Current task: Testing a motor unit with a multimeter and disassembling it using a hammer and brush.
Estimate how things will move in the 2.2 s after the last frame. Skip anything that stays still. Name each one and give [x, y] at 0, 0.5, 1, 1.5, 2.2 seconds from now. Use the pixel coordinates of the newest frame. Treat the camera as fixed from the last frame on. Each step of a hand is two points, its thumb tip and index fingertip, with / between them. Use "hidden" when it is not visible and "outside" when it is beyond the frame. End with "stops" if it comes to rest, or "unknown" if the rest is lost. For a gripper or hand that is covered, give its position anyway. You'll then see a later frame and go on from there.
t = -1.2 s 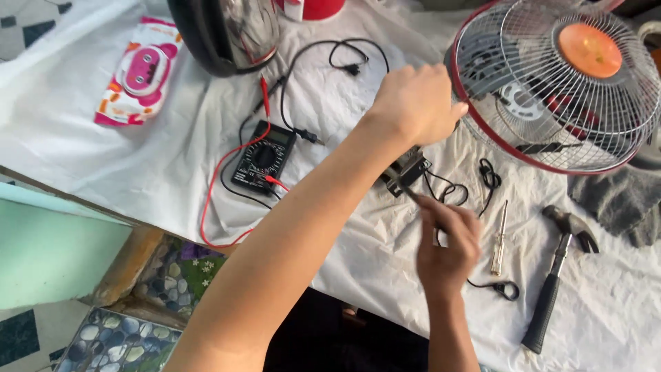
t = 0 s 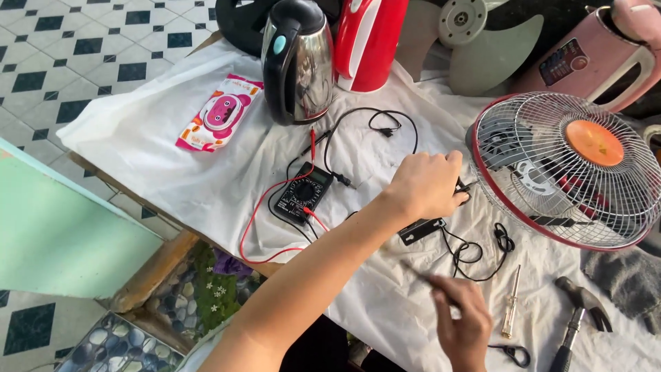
black motor unit: [431, 212] [430, 213] [431, 212] [419, 206] [414, 200]
small dark-handled brush: [423, 276] [446, 275] [443, 265] [472, 263] [459, 264]
left hand: [466, 198]/[446, 172] [462, 195]/[443, 172] [461, 196]/[444, 174] [449, 196]/[444, 166] [420, 200]/[423, 164]
right hand: [452, 288]/[450, 276] [459, 289]/[457, 275] [472, 283]/[473, 270] [485, 281]/[485, 268] [469, 283]/[466, 273]

